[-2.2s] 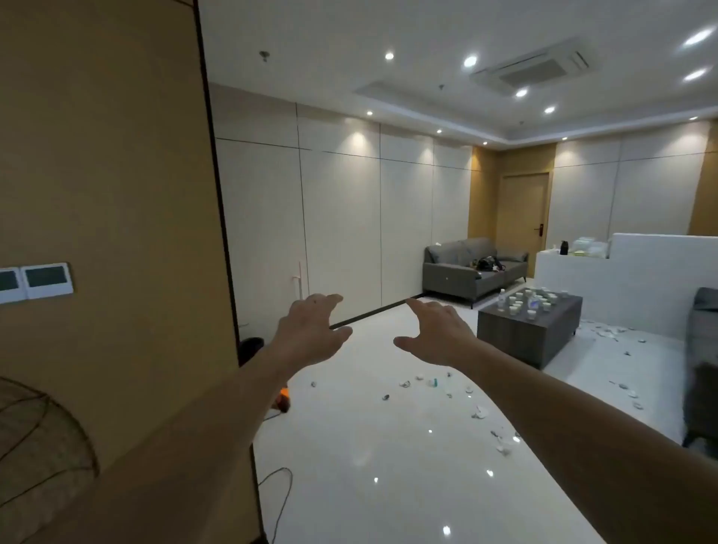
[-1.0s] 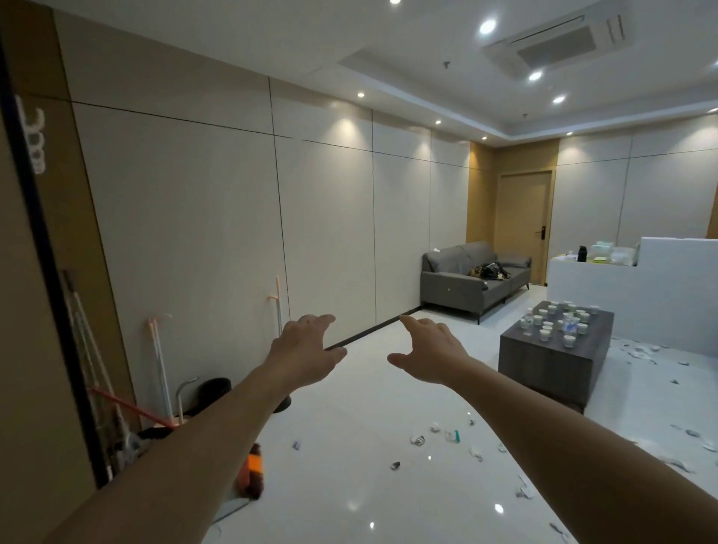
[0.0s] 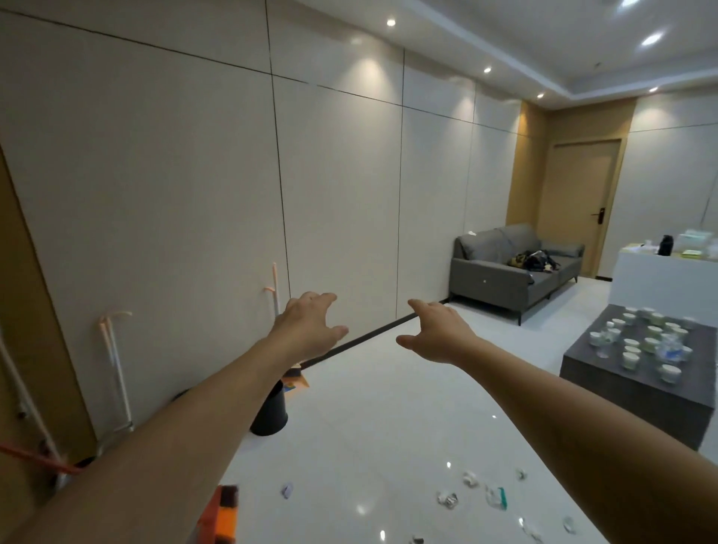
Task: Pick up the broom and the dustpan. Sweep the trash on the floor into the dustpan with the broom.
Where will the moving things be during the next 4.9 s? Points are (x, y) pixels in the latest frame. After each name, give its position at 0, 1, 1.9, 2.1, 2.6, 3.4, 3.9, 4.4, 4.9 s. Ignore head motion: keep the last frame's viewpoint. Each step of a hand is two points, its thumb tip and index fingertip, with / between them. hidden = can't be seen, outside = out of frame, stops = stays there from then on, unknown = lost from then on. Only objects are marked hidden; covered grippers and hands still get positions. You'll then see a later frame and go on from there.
peach broom with white shaft: (277, 305) (277, 305) (277, 305) (277, 305) (277, 305) (277, 302) (286, 308) (308, 297) (362, 308)
peach long-handled dustpan: (294, 379) (294, 379) (294, 379) (294, 379) (294, 379) (294, 379) (280, 380) (314, 356) (336, 352)
left hand: (346, 323)/(332, 291) (319, 269)/(312, 257) (287, 274)/(281, 271) (279, 272)/(273, 271) (271, 279)/(265, 278) (271, 291)/(274, 288) (282, 292)/(281, 294) (300, 285)/(296, 282) (335, 281)/(335, 278)
right hand: (396, 335)/(411, 299) (340, 274)/(350, 260) (307, 275)/(312, 271) (298, 276)/(303, 273) (283, 282)/(287, 284) (278, 294)/(277, 293) (283, 298)/(281, 296) (305, 288)/(307, 287) (352, 301)/(354, 303)

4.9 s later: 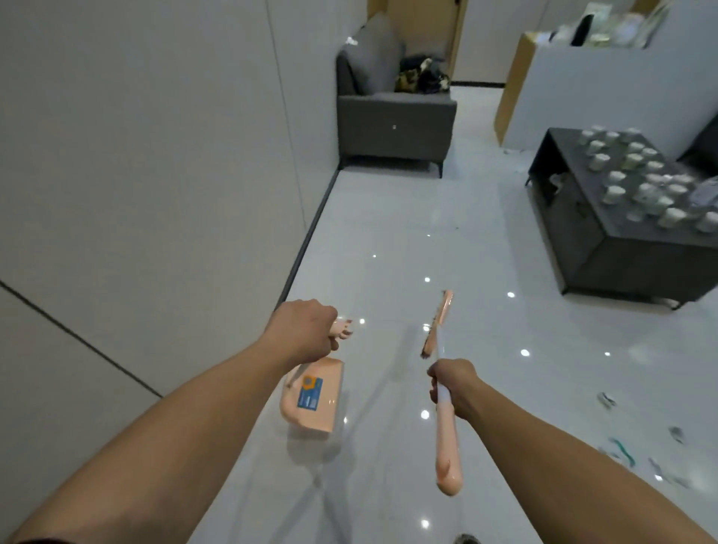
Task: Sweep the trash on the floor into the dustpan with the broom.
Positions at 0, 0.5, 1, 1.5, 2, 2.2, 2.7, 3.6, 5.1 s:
peach broom with white shaft: (441, 365) (530, 386) (443, 334) (392, 294) (389, 323) (394, 328) (405, 322) (411, 327) (494, 401)
peach long-handled dustpan: (312, 393) (403, 412) (370, 391) (321, 376) (322, 386) (321, 387) (320, 381) (351, 373) (447, 373)
left hand: (337, 337)/(326, 321) (437, 332)/(425, 331) (363, 287)/(354, 292) (310, 280)/(303, 286) (313, 281)/(304, 284) (310, 277)/(301, 280) (303, 292)/(293, 297) (356, 280)/(346, 281) (468, 290)/(455, 284)
right hand: (431, 378)/(431, 377) (529, 398)/(534, 393) (451, 341)/(449, 339) (399, 302)/(400, 300) (406, 321)/(407, 320) (410, 319)/(411, 324) (422, 324)/(421, 325) (431, 326)/(429, 329) (480, 405)/(482, 409)

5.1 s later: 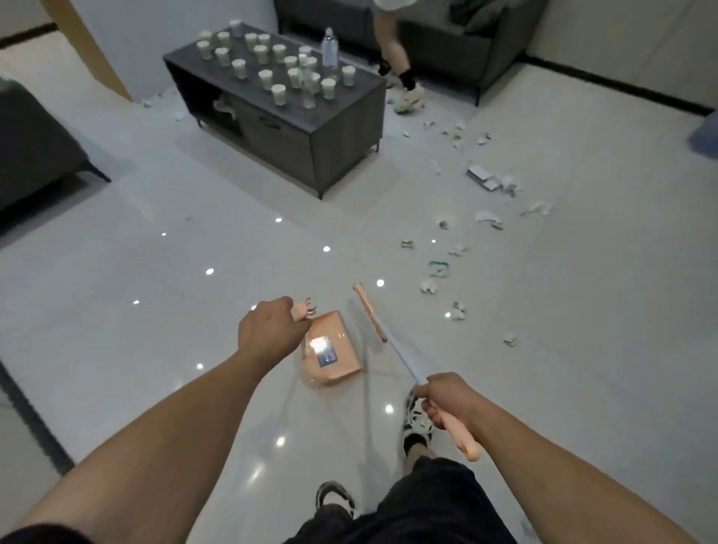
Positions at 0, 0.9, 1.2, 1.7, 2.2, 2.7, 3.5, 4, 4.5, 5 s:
peach broom with white shaft: (411, 368) outside outside outside (604, 444) (586, 337) (517, 261) (528, 231) (524, 216) (491, 169)
peach long-handled dustpan: (329, 350) (579, 506) (580, 511) (598, 521) (544, 390) (479, 286) (467, 250) (486, 224) (489, 205) (439, 150)
teal and white wrapper: (439, 268) (439, 268) (439, 268) (439, 268) (439, 268) (439, 268) (439, 268) (438, 240) (436, 199) (434, 136)
small gray crumpled paper: (509, 340) (509, 340) (509, 340) (509, 340) (509, 340) (509, 340) (459, 246) (475, 220) hidden hidden
crumpled printed paper: (458, 311) (458, 311) (458, 311) (458, 311) (458, 311) (458, 311) (476, 223) (491, 207) hidden hidden
white paper wad: (427, 287) (427, 287) (427, 287) (427, 287) (427, 287) (427, 287) (427, 287) (427, 287) (484, 215) (455, 157)
small bluish scrap: hidden outside (605, 541) hidden hidden hidden hidden hidden hidden hidden
left hand: (303, 317)/(287, 325) (559, 450)/(539, 441) (557, 445)/(537, 435) (551, 424)/(531, 421) (505, 333)/(486, 337) (459, 251)/(448, 253) (439, 203)/(431, 205) (451, 200)/(445, 205) (449, 172)/(443, 176) (414, 137)/(409, 141)
right hand: (418, 397)/(422, 398) outside outside outside (601, 476)/(602, 482) (581, 358)/(579, 359) (530, 283)/(528, 284) (543, 247)/(542, 249) (545, 221)/(540, 228) (498, 182)/(497, 183)

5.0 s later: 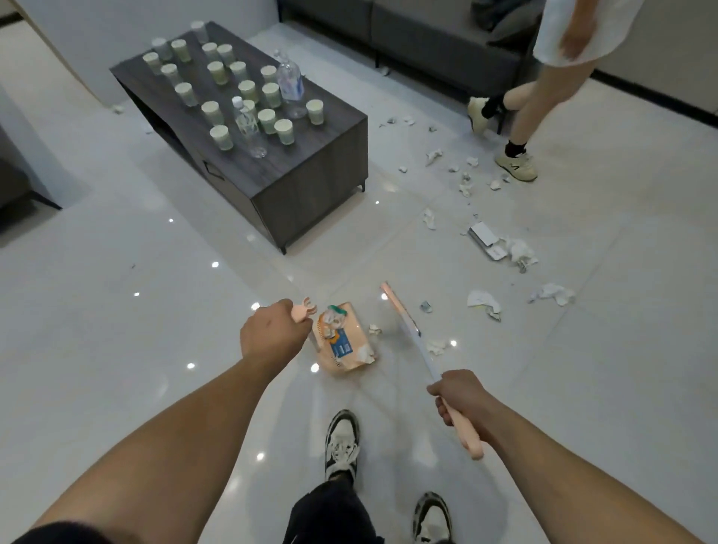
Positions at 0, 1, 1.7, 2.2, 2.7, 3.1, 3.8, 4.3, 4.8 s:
peach broom with white shaft: (430, 365) (451, 311) (451, 360) (413, 354) (533, 305) (627, 277) (534, 294) (523, 290) (512, 276)
peach long-handled dustpan: (341, 340) (364, 292) (390, 308) (376, 303) (453, 256) (526, 232) (511, 232) (479, 233) (470, 227)
teal and white wrapper: (337, 313) (362, 270) (385, 285) (368, 287) (447, 238) (518, 218) (503, 218) hidden hidden
small crumpled printed scrap: (374, 330) (376, 278) hidden hidden hidden hidden hidden hidden hidden
crumpled white tissue scrap: (436, 348) (436, 348) (386, 358) hidden hidden hidden hidden hidden hidden
curved white paper piece: (485, 303) (485, 303) (485, 303) (485, 303) (485, 303) (485, 303) (452, 319) hidden hidden
left hand: (301, 316)/(290, 326) (340, 254)/(329, 258) (371, 263)/(360, 265) (358, 260)/(344, 266) (434, 213)/(419, 217) (494, 195)/(481, 198) (497, 190)/(487, 191) (474, 195)/(460, 195) (441, 195)/(427, 197)
right hand: (435, 395)/(434, 394) (447, 338)/(449, 333) (467, 394)/(469, 385) (417, 375)/(417, 378) (521, 327)/(527, 327) (613, 290)/(615, 291) (540, 316)/(538, 316) (532, 314)/(530, 320) (511, 301)/(510, 299)

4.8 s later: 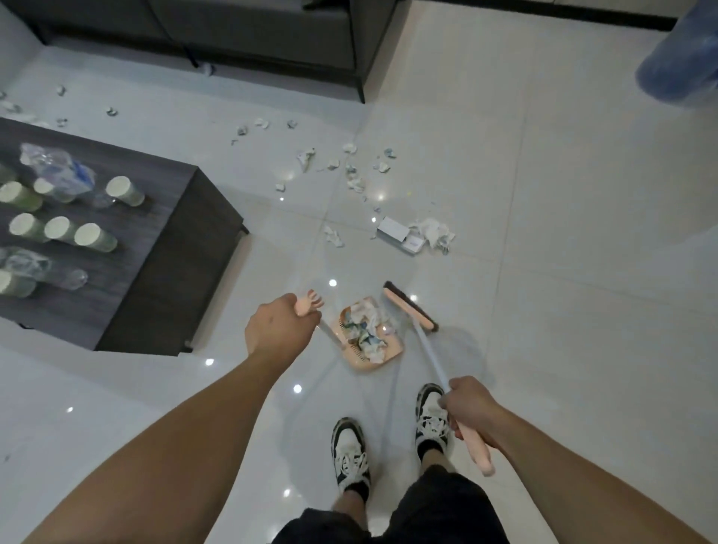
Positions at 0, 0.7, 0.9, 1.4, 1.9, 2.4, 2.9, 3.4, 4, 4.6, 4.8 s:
peach broom with white shaft: (438, 368) (438, 371) (427, 367) (402, 378) (384, 355) (408, 327) (487, 210) (472, 230) (437, 257) (393, 211) (391, 195)
peach long-handled dustpan: (366, 335) (356, 341) (352, 346) (333, 340) (345, 336) (336, 301) (403, 224) (412, 200) (386, 227) (321, 225) (306, 220)
small white cardboard box: (399, 236) (399, 236) (399, 236) (399, 236) (399, 236) (399, 236) (399, 236) (397, 234) (355, 246) (285, 209) (285, 209)
large crumpled white tissue: (435, 234) (435, 234) (435, 234) (435, 234) (435, 234) (435, 234) (455, 180) (422, 192) (379, 208) (324, 196) (322, 184)
left hand: (312, 310)/(296, 321) (299, 306)/(286, 318) (294, 319)/(277, 333) (288, 315)/(273, 329) (282, 300)/(264, 317) (294, 264)/(280, 275) (353, 201)/(342, 212) (360, 178)/(352, 188) (340, 195)/(332, 205) (269, 197)/(260, 211) (252, 200)/(247, 211)
right hand: (448, 405)/(447, 405) (450, 413)/(452, 407) (434, 405)/(435, 403) (421, 414)/(418, 398) (391, 388)/(392, 382) (415, 360)/(420, 348) (487, 234)/(492, 231) (491, 253)/(485, 252) (449, 273)/(445, 278) (408, 225)/(408, 229) (400, 214)/(401, 214)

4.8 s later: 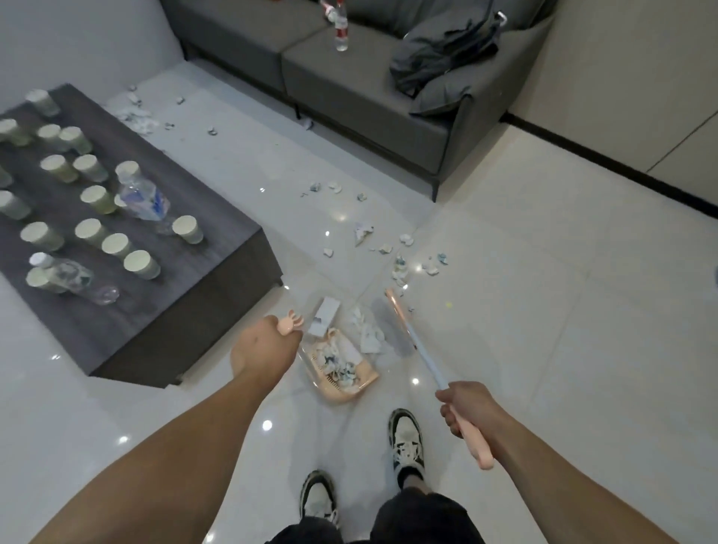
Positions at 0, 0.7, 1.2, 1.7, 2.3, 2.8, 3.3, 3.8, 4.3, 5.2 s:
peach broom with white shaft: (434, 372) (404, 381) (378, 333) (364, 329) (358, 396) (343, 333) (361, 400) (369, 381) (490, 329) (436, 336)
peach long-handled dustpan: (340, 367) (340, 347) (304, 381) (290, 367) (288, 382) (300, 385) (298, 380) (311, 375) (391, 310) (406, 284)
small white cardboard box: (323, 317) (323, 317) (323, 317) (302, 320) (290, 354) (310, 358) (312, 379) (320, 366) (397, 305) (406, 286)
large crumpled white tissue: (369, 334) (340, 344) (304, 373) (293, 360) hidden hidden hidden hidden hidden hidden
left hand: (295, 328)/(286, 336) (290, 323)/(283, 339) (241, 368)/(235, 383) (233, 375)/(229, 393) (231, 374)/(226, 393) (246, 388)/(238, 405) (256, 370)/(249, 383) (272, 349)/(261, 360) (352, 281)/(339, 289) (376, 250)/(368, 257)
right hand: (438, 398)/(439, 398) (421, 403)/(418, 403) (391, 350)/(391, 351) (381, 341)/(381, 343) (388, 416)/(383, 415) (354, 348)/(354, 348) (375, 426)/(374, 434) (386, 410)/(384, 416) (488, 359)/(483, 362) (442, 365)/(436, 362)

